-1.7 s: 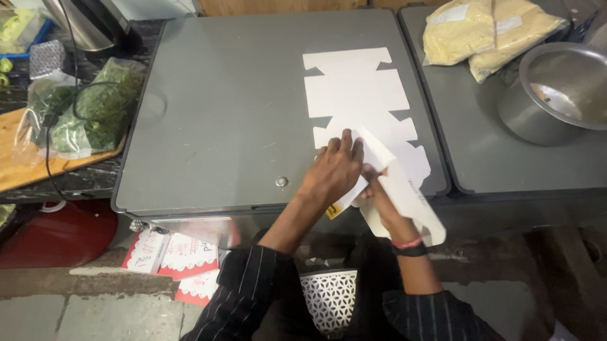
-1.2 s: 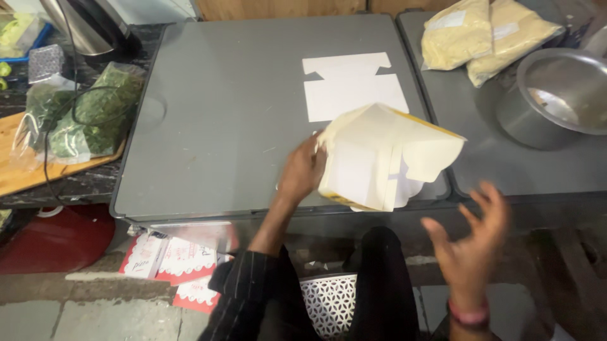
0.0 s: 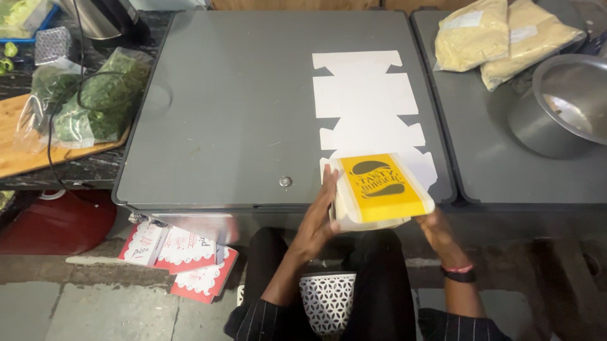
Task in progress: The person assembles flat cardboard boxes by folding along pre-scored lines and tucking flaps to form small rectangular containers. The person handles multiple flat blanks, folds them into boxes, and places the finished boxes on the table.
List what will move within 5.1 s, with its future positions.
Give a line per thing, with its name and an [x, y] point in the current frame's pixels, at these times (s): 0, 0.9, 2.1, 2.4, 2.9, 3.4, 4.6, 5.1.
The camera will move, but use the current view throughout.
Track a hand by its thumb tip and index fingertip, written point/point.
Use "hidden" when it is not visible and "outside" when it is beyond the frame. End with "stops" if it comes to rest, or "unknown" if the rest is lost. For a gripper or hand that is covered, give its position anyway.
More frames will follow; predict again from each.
yellow and white burger box: [377, 191] [369, 191] [362, 199] [339, 234] [320, 265] [302, 255] [297, 258] [274, 245]
left hand: [342, 221]/[335, 172] [340, 217]/[326, 179] [338, 221]/[318, 188] [297, 252]/[319, 225] [305, 279]/[291, 234] [299, 268]/[272, 234] [366, 282]/[346, 241] [276, 309]/[254, 250]
right hand: [425, 211]/[404, 194] [411, 213]/[402, 180] [394, 227]/[409, 191] [359, 268]/[387, 213] [336, 238]/[334, 201] [322, 269]/[329, 220] [347, 255]/[374, 218] [330, 224]/[322, 213]

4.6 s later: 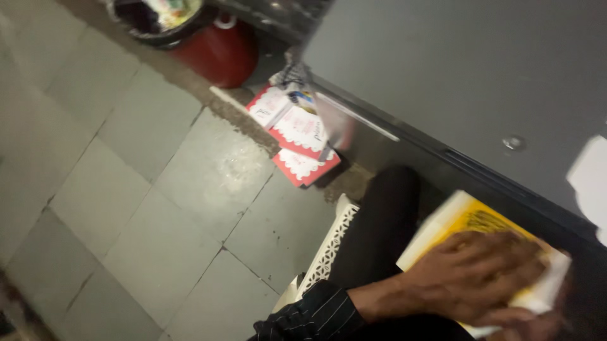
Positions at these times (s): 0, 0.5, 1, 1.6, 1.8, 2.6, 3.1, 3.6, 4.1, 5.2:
yellow and white burger box: [479, 256] [480, 233] outside stops
flat cardboard box blank: [593, 185] [593, 185] [593, 185] outside outside outside outside outside [592, 160] [563, 158]
left hand: [531, 326]/[539, 264] [397, 272]/[402, 195] [399, 246]/[403, 227] [470, 292]/[475, 274] [482, 290]/[493, 265] [471, 178]/[462, 182] [490, 231]/[484, 251] [484, 226]/[472, 246] [462, 242]/[452, 257] [465, 212]/[451, 193]
right hand: [495, 261]/[576, 249] [514, 222]/[499, 197] [464, 137]/[491, 111] [587, 260]/outside outside outside [546, 221]/[591, 190] [501, 152]/[522, 113] outside outside

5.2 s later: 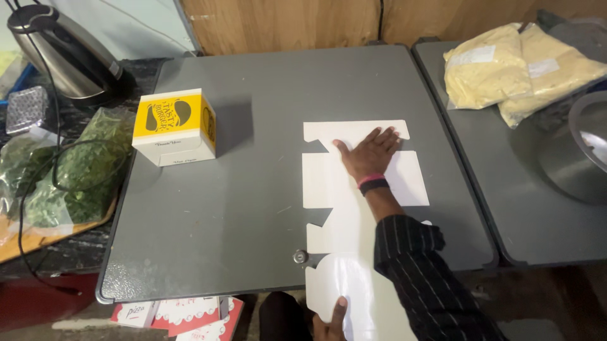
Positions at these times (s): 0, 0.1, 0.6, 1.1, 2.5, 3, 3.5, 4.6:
flat cardboard box blank: [358, 218] [359, 218] [375, 219] [362, 208] [365, 215] [379, 230] [379, 230] [375, 219]
left hand: [342, 291]/[327, 279] [333, 293]/[316, 281] [366, 237]/[350, 200] [370, 241]/[352, 205] [300, 169]/[268, 153] outside outside outside/[323, 337]
right hand: [337, 139]/[380, 125] [339, 140]/[381, 128] [348, 137]/[372, 111] [292, 134]/[291, 112] [379, 235]/[382, 201] outside outside/[243, 309] outside/[393, 323]

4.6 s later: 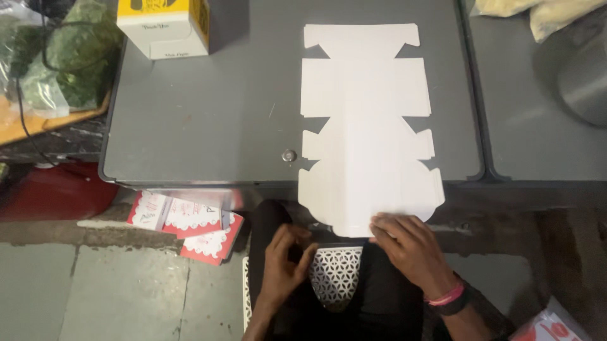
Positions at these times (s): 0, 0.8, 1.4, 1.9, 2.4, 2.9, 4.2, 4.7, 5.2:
flat cardboard box blank: [366, 125] [378, 148] [374, 134] [376, 146] [370, 130] [370, 138] [366, 97] [367, 101] [374, 102]
left hand: [314, 245]/[306, 233] [335, 237]/[334, 190] [339, 197]/[346, 189] [347, 215]/[367, 200] [349, 170]/[333, 134] [371, 185]/[367, 147] [363, 112]/[349, 57] [355, 127]/[362, 120] [345, 149]/[355, 137]
right hand: [372, 241]/[371, 225] [389, 254]/[391, 245] [443, 210]/[438, 195] [436, 233]/[422, 223] [398, 147]/[402, 122] [355, 160]/[356, 140] [371, 157]/[415, 118] [415, 178]/[407, 169] [391, 145]/[387, 150]

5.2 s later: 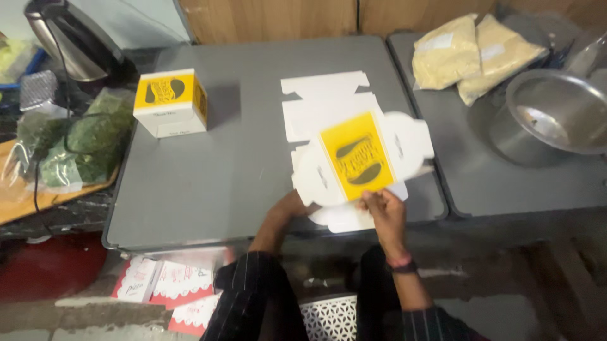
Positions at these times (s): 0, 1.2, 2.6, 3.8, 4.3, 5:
flat cardboard box blank: [349, 159] [346, 156] [391, 180] [298, 175] [364, 145] [342, 145]
left hand: [329, 202]/[337, 190] [364, 219]/[351, 188] [343, 206]/[347, 186] [327, 231]/[302, 201] [325, 231]/[324, 208] [308, 211]/[315, 202]
right hand: [368, 194]/[366, 199] [344, 158]/[344, 144] [423, 176]/[404, 159] [354, 220]/[358, 176] [364, 204]/[364, 191] [372, 216]/[372, 208]

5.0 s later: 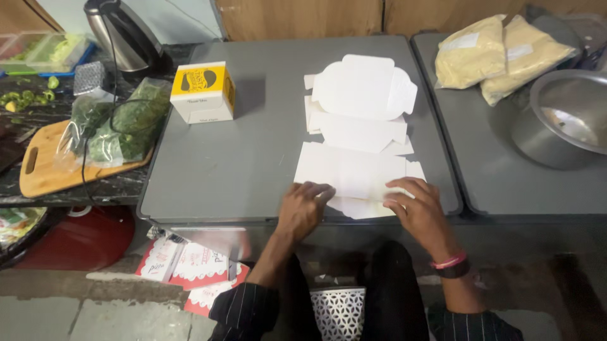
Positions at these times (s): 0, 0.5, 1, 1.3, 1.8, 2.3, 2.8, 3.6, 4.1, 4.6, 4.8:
flat cardboard box blank: [360, 137] [350, 148] [344, 135] [345, 132] [343, 129] [344, 131] [345, 128] [341, 129] [340, 134] [339, 134] [340, 128]
left hand: [324, 199]/[330, 192] [339, 233]/[338, 224] [358, 208]/[375, 188] [365, 215]/[375, 193] [365, 182]/[383, 169] [369, 194]/[377, 170] [302, 186]/[306, 170] [351, 184]/[349, 181] [351, 194]/[345, 180] [349, 193]/[345, 178] [347, 188]/[352, 172]
right hand: [385, 207]/[386, 199] [404, 235]/[403, 222] [393, 190]/[394, 186] [387, 187]/[393, 178] [379, 197]/[380, 188] [380, 213]/[387, 197] [387, 207]/[394, 188] [371, 200]/[381, 187] [344, 206]/[363, 184] [356, 216]/[368, 178] [353, 210]/[364, 180]

